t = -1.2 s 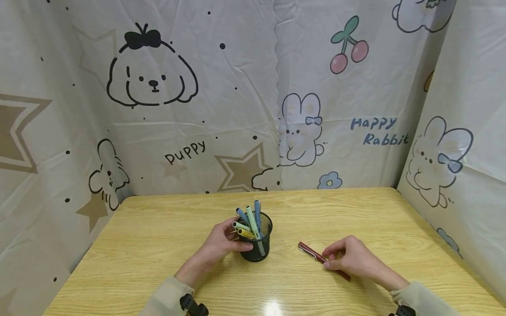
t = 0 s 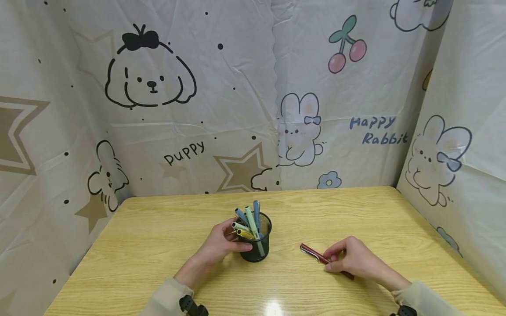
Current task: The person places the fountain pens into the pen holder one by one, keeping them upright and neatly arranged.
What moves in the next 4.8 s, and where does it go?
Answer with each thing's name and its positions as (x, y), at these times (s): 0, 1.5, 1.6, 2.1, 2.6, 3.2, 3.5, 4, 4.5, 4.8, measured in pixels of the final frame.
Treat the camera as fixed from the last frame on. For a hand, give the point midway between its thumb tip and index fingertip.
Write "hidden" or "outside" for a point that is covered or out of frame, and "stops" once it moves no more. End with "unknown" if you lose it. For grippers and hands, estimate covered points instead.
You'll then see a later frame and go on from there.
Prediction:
dark red fountain pen: (327, 262) (325, 261) (324, 260) (319, 253) (313, 246) (300, 237) (296, 231) (285, 218) (276, 210) (272, 206)
right hand: (321, 262) (320, 261) (319, 260) (315, 253) (309, 245) (297, 235) (293, 231) (283, 219) (273, 212) (269, 207)

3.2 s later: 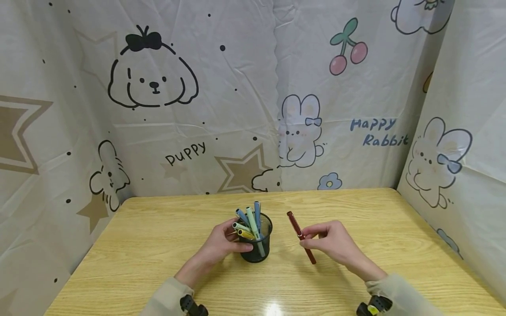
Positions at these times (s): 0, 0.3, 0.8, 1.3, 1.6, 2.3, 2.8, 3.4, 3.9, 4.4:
dark red fountain pen: (301, 238) (297, 232) (286, 219) (277, 211) (273, 207) (260, 210) (257, 214) (257, 220) (257, 222) (255, 225)
right hand: (298, 236) (294, 231) (284, 220) (274, 213) (270, 208) (257, 210) (254, 215) (253, 219) (253, 221) (254, 223)

